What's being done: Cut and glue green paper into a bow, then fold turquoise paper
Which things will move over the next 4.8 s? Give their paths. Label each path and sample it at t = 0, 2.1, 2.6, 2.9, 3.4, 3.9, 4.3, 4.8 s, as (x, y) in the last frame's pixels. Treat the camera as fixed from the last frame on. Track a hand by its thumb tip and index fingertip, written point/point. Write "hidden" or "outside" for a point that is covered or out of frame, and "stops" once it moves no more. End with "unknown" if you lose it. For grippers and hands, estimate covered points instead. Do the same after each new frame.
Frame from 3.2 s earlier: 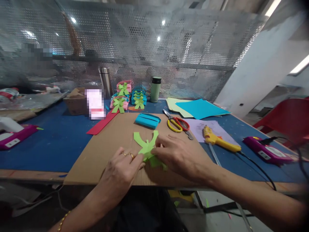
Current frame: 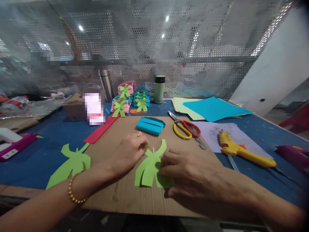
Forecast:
left hand: (145, 146)/(147, 148) (149, 157)/(147, 160) (147, 155)/(148, 156) (146, 156)/(148, 162) (146, 158)/(149, 163) (134, 134)/(143, 133) (145, 144)/(147, 149) (153, 138)/(152, 143)
right hand: (166, 190)/(172, 188) (166, 173)/(156, 166) (168, 172)/(157, 168) (166, 170)/(158, 170) (172, 148)/(168, 152) (169, 143)/(164, 143) (229, 138)/(221, 137) (249, 154)/(245, 144)

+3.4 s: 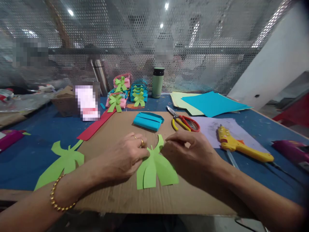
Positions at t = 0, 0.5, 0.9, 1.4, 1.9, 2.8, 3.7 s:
left hand: (144, 155)/(147, 161) (131, 131)/(141, 129) (143, 141)/(145, 146) (151, 134)/(150, 139) (156, 136)/(153, 138) (158, 140)/(154, 146) (144, 144)/(151, 151)
right hand: (171, 144)/(167, 148) (168, 139)/(162, 140) (230, 134)/(221, 132) (248, 149)/(245, 139) (286, 154)/(285, 171) outside (161, 138)/(163, 138)

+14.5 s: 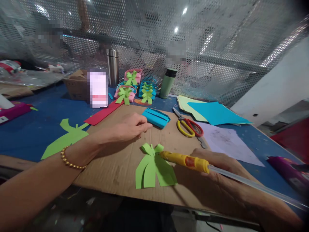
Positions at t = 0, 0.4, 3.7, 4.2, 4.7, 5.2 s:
yellow hot glue gun: (187, 160) (185, 161) hidden (184, 158) (184, 154) (185, 155)
left hand: (152, 126)/(142, 136) (156, 132)/(147, 139) (132, 191)/(146, 166) (134, 189)/(146, 176) (135, 186)/(148, 173) (134, 172)/(147, 174)

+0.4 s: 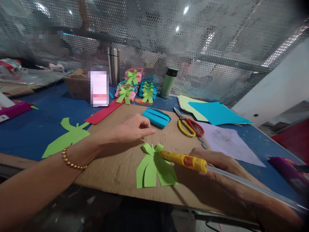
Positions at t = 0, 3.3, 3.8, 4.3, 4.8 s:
yellow hot glue gun: (186, 160) hidden (184, 158) (185, 154) (186, 155)
left hand: (157, 132)/(148, 139) (132, 191)/(146, 166) (135, 188)/(147, 176) (135, 185)/(149, 173) (135, 172)/(147, 174)

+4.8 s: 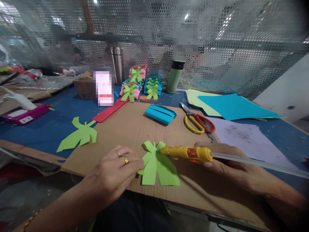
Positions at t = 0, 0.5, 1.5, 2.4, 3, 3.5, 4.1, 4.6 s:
left hand: (134, 167)/(147, 170) (148, 148)/(155, 148) (153, 148)/(153, 153) (153, 149)/(152, 155) (153, 145)/(153, 150) (133, 141)/(140, 142) (147, 149)/(155, 154) (147, 151)/(156, 156)

